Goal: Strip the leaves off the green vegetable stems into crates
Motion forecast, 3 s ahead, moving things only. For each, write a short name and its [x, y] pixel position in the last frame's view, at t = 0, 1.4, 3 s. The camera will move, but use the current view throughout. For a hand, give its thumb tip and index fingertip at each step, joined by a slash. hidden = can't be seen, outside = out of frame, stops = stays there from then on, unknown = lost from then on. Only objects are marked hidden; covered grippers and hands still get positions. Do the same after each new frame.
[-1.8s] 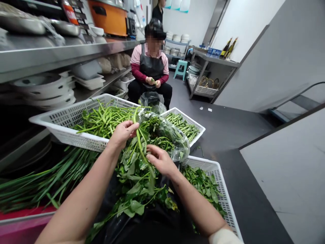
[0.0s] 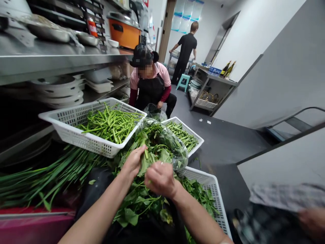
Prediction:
long green vegetable stem: [146, 155] [151, 165] hidden
left hand: [150, 146]/[147, 151] [148, 194]/[149, 197] unknown
right hand: [145, 176]/[148, 182] [148, 172]/[146, 174] [137, 197]/[137, 189]

